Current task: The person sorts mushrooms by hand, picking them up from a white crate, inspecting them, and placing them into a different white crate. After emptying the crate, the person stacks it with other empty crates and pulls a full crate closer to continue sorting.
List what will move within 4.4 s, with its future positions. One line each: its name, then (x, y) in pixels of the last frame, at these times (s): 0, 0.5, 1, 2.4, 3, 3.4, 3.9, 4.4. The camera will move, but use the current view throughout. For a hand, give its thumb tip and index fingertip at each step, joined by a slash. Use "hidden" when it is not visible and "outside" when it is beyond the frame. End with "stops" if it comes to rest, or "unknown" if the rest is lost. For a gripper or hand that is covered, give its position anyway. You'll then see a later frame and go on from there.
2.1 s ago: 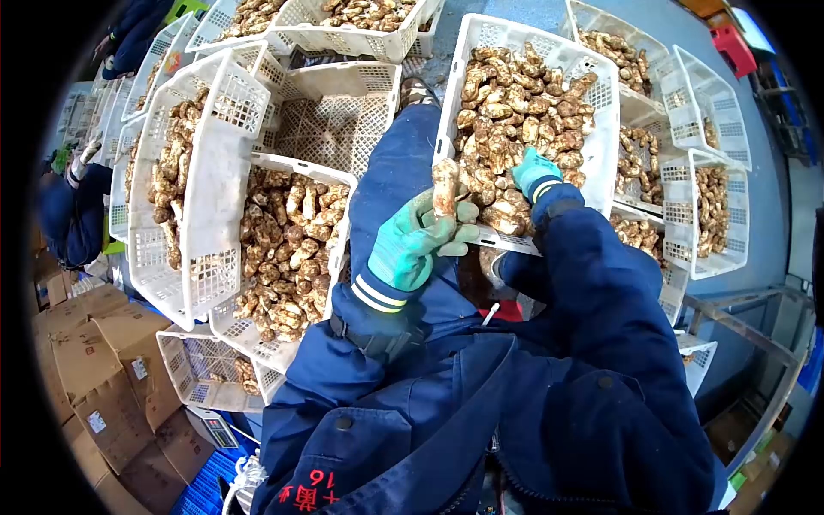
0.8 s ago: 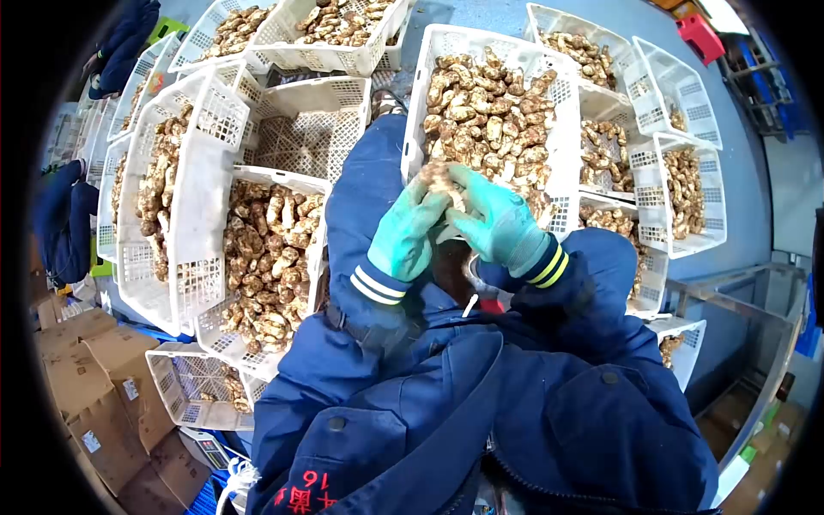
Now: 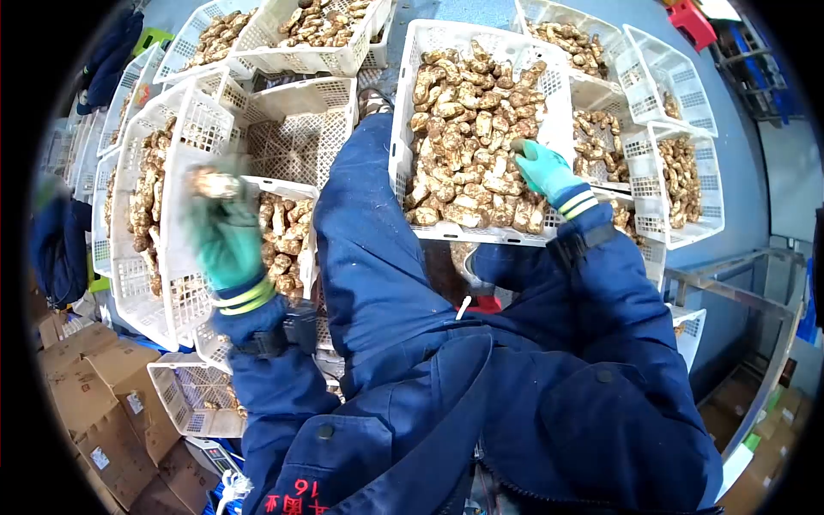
thick brown mottled mushroom: hidden (485, 119) (451, 156) (421, 187) (432, 183) (428, 191) (438, 193) (464, 218)
left hand: (190, 197)/(208, 158) (404, 185)/(434, 182) (437, 178)/(459, 160) (428, 208)/(411, 166) (438, 223)/(426, 182) (439, 217)/(412, 163) (440, 221)/(439, 184) (465, 256)/(451, 199)
right hand: (514, 159)/(513, 153) (477, 131)/(488, 108) (470, 174)/(458, 128) (425, 194)/(420, 148) (479, 183)/(458, 183) (428, 191)/(430, 151) (480, 138)/(464, 128) (444, 157)/(433, 152)

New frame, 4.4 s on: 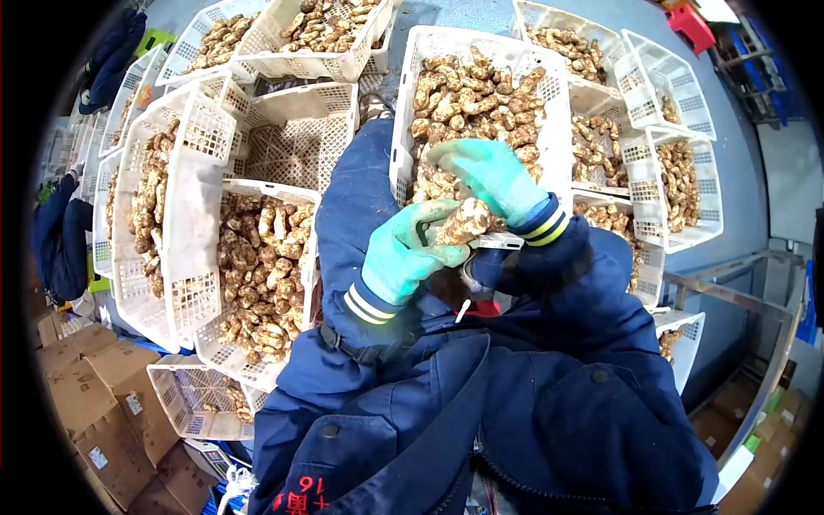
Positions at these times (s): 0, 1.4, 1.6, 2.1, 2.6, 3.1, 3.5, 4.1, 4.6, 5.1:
stubby brown and white mushroom: hidden hidden hidden hidden (491, 189) (460, 204) (465, 208) (431, 204) (403, 207) hidden
left hand: (465, 260)/(451, 205) (375, 213)/(373, 184) (427, 217)/(429, 195) (428, 211)/(437, 201) (425, 213)/(436, 206) (427, 225)/(447, 208) (442, 228)/(447, 222) (437, 223)/(430, 194) (398, 207)/(422, 206) (376, 149)/(398, 151)
right hand: (444, 163)/(434, 158) (502, 198)/(503, 185) (499, 194)/(503, 167) (506, 188)/(500, 183) (493, 200)/(502, 186) (483, 211)/(455, 166) (482, 209)/(450, 177) (485, 175)/(473, 150) (506, 192)/(501, 185) (481, 184)/(473, 166)

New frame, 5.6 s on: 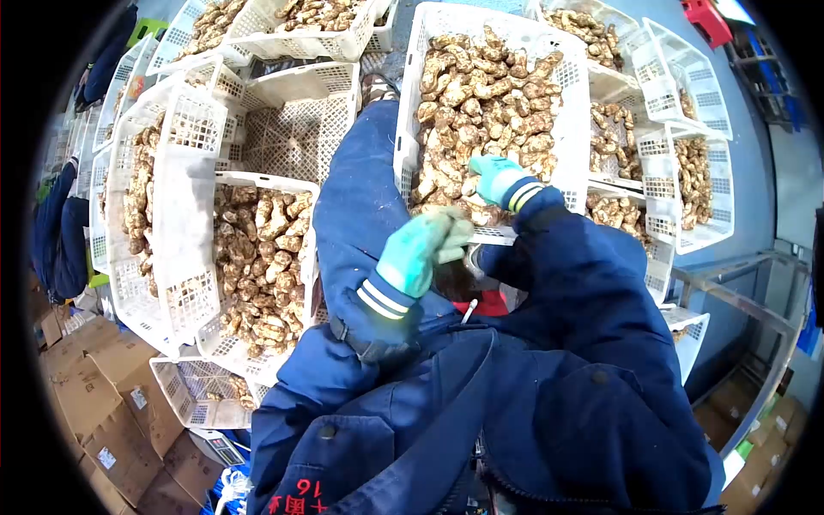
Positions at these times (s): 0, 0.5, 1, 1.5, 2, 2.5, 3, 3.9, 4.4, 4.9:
brown-capped mushroom with white stem: (471, 184) (444, 222) (425, 225) (413, 188) (385, 152) (386, 195) hidden hidden hidden hidden
small pale mushroom: hidden hidden (474, 194) (490, 178) (500, 196) (427, 222) hidden hidden hidden hidden
long tan-capped mushroom: hidden hidden hidden hidden hidden hidden hidden (453, 202) (470, 218) (456, 206)
left hand: (440, 218)/(459, 211) (427, 226)/(453, 209) (404, 223)/(444, 217) (399, 212)/(420, 179) (372, 189)/(384, 156) (396, 196)/(429, 166) (286, 189)/(341, 164) (447, 236)/(448, 219) (447, 239)/(477, 242) (455, 234)/(439, 211)
right hand: (481, 179)/(474, 169) (496, 177)/(481, 150) (478, 194)/(477, 179) (507, 178)/(495, 166) (523, 200)/(500, 174) (456, 231)/(435, 192) (440, 193)/(461, 193) (477, 212)/(460, 162) (493, 214)/(455, 172) (475, 236)/(457, 228)

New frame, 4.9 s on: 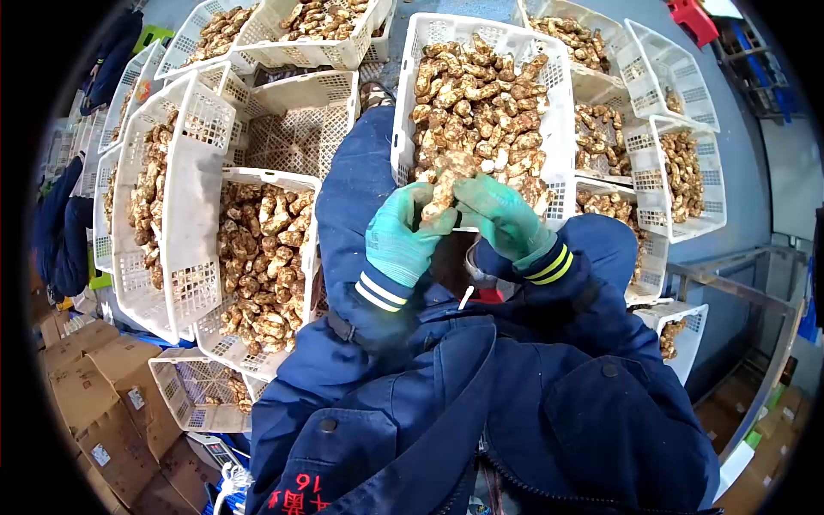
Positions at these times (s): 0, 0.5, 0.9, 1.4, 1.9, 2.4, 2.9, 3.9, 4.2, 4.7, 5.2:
long tan-capped mushroom: (447, 183) (466, 185) (415, 170) hidden hidden hidden hidden hidden hidden hidden hidden
plump tan mushroom: hidden hidden hidden (446, 96) (451, 133) (454, 178) (239, 210) hidden hidden hidden hidden
tan and cream mushroom: hidden hidden hidden hidden hidden hidden hidden (419, 143) (446, 148) (319, 164) hidden
left hand: (447, 211)/(432, 192) (416, 196)/(453, 221) (408, 192)/(434, 199) (410, 177)/(438, 181) (423, 177)/(445, 177) (427, 184)/(465, 183) (224, 236)/(235, 211) (404, 183)/(431, 178) (394, 171)/(416, 165) (315, 173)/(331, 156) (304, 183)/(306, 162)
right hand: (464, 206)/(447, 201) (483, 200)/(477, 205) (467, 179)/(430, 174) (457, 108)/(456, 82) (473, 128)/(461, 118) (477, 173)/(437, 115) (434, 131)/(431, 115) (423, 141)/(416, 135) (459, 139)/(432, 134) (517, 126)/(511, 116) (483, 172)/(480, 161)

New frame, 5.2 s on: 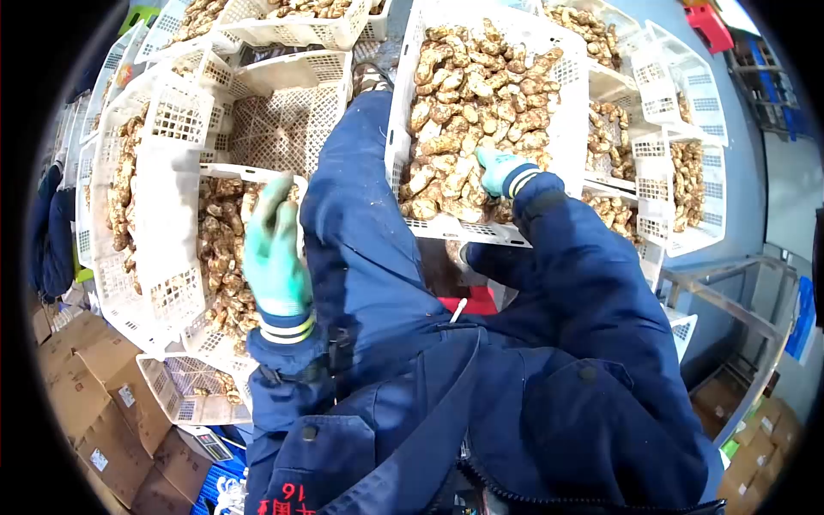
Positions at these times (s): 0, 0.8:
left hand: (285, 205)/(286, 175) (407, 235)/(418, 211)
right hand: (485, 173)/(482, 160) (424, 197)/(420, 179)

